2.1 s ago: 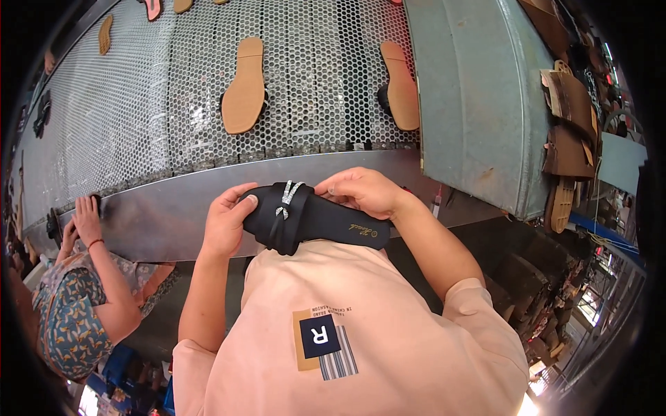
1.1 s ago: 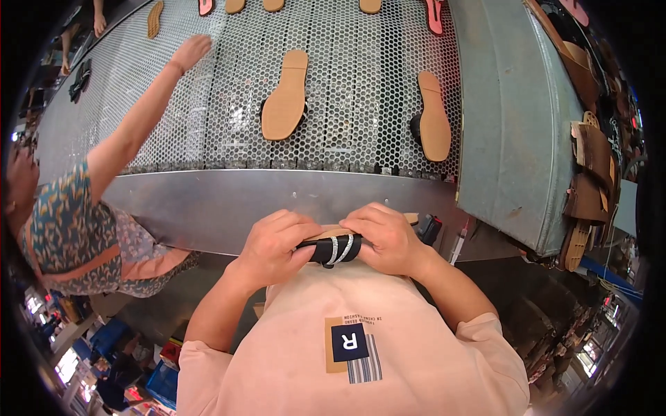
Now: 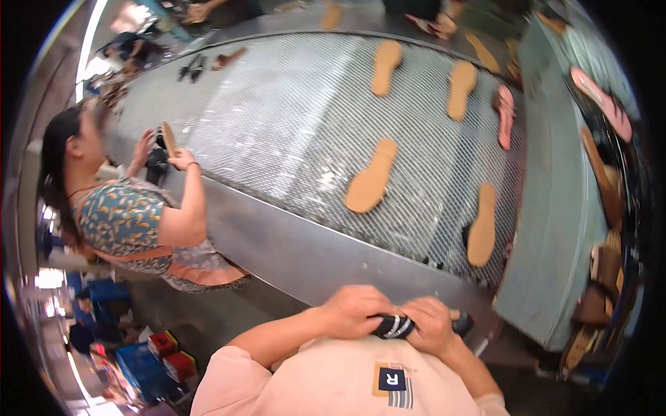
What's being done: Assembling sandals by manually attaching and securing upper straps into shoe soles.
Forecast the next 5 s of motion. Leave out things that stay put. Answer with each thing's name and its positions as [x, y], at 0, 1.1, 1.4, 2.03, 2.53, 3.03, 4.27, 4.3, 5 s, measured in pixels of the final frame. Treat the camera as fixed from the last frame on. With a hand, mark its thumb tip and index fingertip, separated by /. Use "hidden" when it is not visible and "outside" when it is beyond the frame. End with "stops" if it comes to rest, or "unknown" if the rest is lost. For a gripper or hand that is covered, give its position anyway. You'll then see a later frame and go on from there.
black sandal with rhinestone strap: [401, 322] [367, 293] [315, 264] [293, 248] [288, 258] [282, 256] [290, 271] stops
black sandal with rhinestone strap: [371, 177] [371, 177] [371, 177] [371, 177] [371, 177] [371, 177] [357, 178] [357, 182] [414, 297]
left hand: [377, 318]/[393, 309] [340, 289]/[344, 280] [297, 278]/[306, 272] [270, 270]/[277, 268] [266, 279]/[270, 276] [257, 277]/[265, 275] [340, 197]/[341, 183] [336, 199]/[338, 189] [373, 314]/[388, 294]
right hand: [406, 321]/[404, 308] [410, 306]/[419, 282] [424, 309]/[433, 289] [431, 316]/[443, 297] [435, 317]/[445, 299] [439, 319]/[450, 302] [446, 324]/[461, 304] [446, 324]/[461, 304] [415, 324]/[425, 284]

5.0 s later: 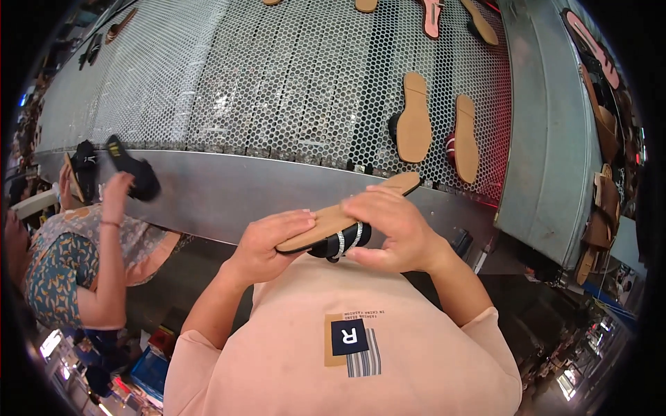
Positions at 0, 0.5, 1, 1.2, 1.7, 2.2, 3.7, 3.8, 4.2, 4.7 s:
black sandal with rhinestone strap: [343, 218] [374, 238] [383, 244] [384, 245] [393, 247] [403, 249] [409, 263] [409, 264] [408, 266] [401, 260]
left hand: [305, 248]/[313, 221] [340, 264]/[352, 246] [354, 265]/[366, 253] [360, 266]/[371, 255] [371, 271]/[379, 259] [379, 272]/[388, 261] [397, 280]/[404, 270] [398, 282]/[404, 273] [396, 284]/[402, 274] [380, 271]/[389, 261]
right hand: [355, 252]/[352, 201] [373, 263]/[372, 245] [385, 267]/[382, 246] [389, 266]/[385, 253] [398, 269]/[395, 259] [413, 279]/[409, 254] [430, 267]/[427, 261] [429, 270]/[426, 264] [427, 271]/[424, 264] [420, 265]/[419, 257]

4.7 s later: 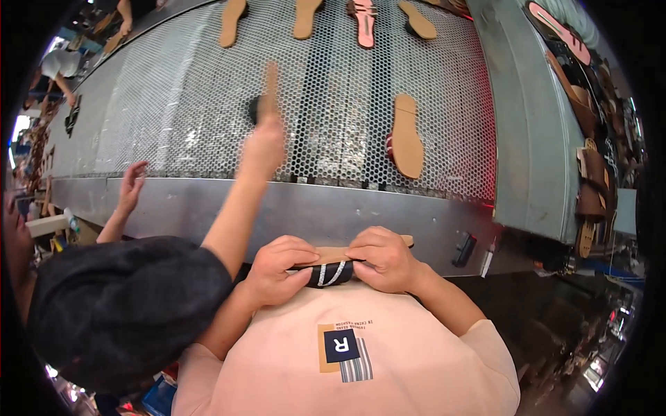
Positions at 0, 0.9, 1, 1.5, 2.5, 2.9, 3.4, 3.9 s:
black sandal with rhinestone strap: [337, 260] [372, 249] [383, 238] [365, 225] [384, 255] [395, 247] [412, 250] [425, 246]
left hand: [308, 270]/[315, 258] [322, 273]/[328, 256] [317, 263]/[323, 241] [361, 241]/[362, 220] [386, 268]/[384, 251] [373, 272]/[331, 233] [408, 268]/[412, 253] [412, 265]/[421, 248]
right hand: [358, 264]/[352, 254] [416, 241]/[423, 210] [423, 234]/[430, 204] [394, 221]/[390, 177] [418, 272]/[416, 247] [422, 260]/[425, 245] [425, 265]/[429, 255] [449, 264]/[452, 243]

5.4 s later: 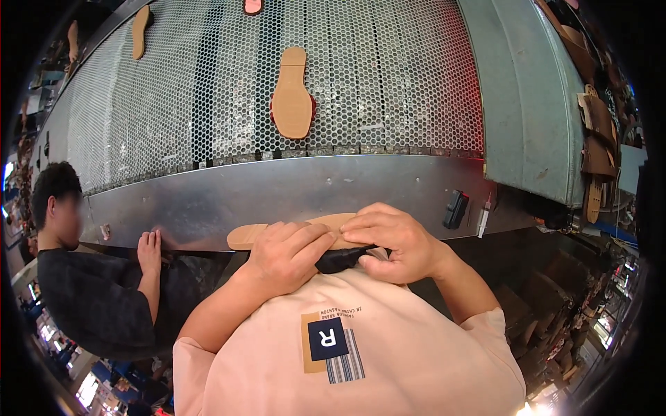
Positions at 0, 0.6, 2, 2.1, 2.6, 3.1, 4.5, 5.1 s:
black sandal with rhinestone strap: [321, 235] [326, 235] [344, 231] [341, 222] [261, 196] [260, 201] [248, 209] [248, 209]
burgundy sandal with rhinestone strap: [291, 95] [291, 95] [291, 95] [291, 95] [291, 95] [291, 95] [385, 180] [415, 213]
left hand: [312, 252]/[331, 234] [330, 260]/[346, 239] [361, 244]/[367, 227] [344, 236]/[342, 216] [272, 215]/[272, 213] [251, 219]/[262, 214] [361, 220]/[347, 185] [377, 241]/[379, 227]
right hand: [364, 259]/[350, 234] [368, 259]/[362, 244] [392, 255]/[389, 230] [388, 237]/[387, 213] [385, 204]/[385, 195] [388, 205]/[390, 192] [437, 148]/[418, 134] [464, 206]/[455, 186]

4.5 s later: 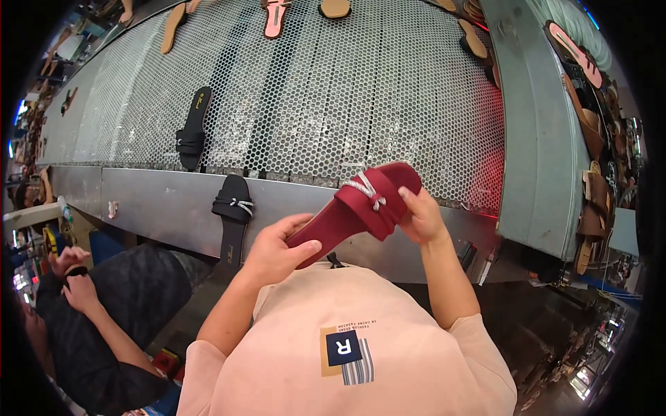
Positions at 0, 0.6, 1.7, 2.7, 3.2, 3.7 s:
burgundy sandal with rhinestone strap: [352, 213] [375, 248] [389, 283] [413, 283] [423, 283] [432, 284]
left hand: [316, 244]/[311, 211] [328, 266]/[329, 252] [387, 288]/[392, 275] [403, 291]/[418, 279] [419, 291]/[430, 278] [425, 292]/[436, 280]
right hand: [400, 188]/[385, 173] [419, 246]/[412, 226] [414, 283]/[406, 275] [435, 288]/[432, 280] [441, 287]/[440, 279] [451, 290]/[451, 281]

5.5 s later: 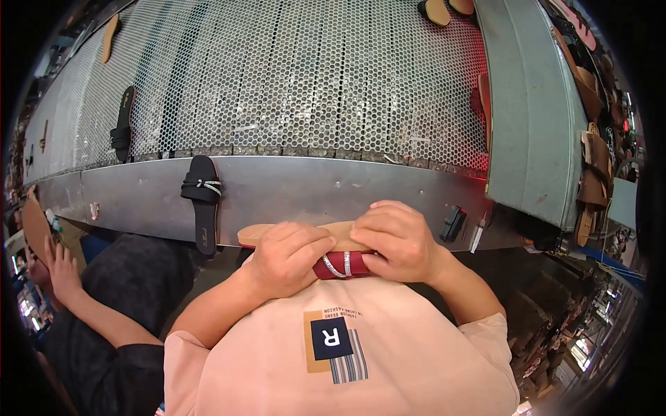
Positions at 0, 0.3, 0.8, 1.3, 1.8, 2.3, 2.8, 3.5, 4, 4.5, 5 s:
burgundy sandal with rhinestone strap: [331, 245] [341, 248] [362, 267] [378, 284] [376, 275] [380, 271] [386, 269] [387, 271] stops
left hand: [325, 257]/[331, 243] [340, 255]/[336, 242] [357, 270]/[358, 254] [370, 287]/[370, 272] [367, 277]/[362, 265] [374, 268]/[364, 257] [383, 267]/[372, 254] [386, 268]/[379, 257] stops
right hand: [363, 253]/[359, 238] [372, 253]/[370, 236] [390, 267]/[388, 254] [401, 283]/[401, 272] [396, 276]/[396, 268] [398, 273]/[400, 267] [403, 268]/[405, 259] stops

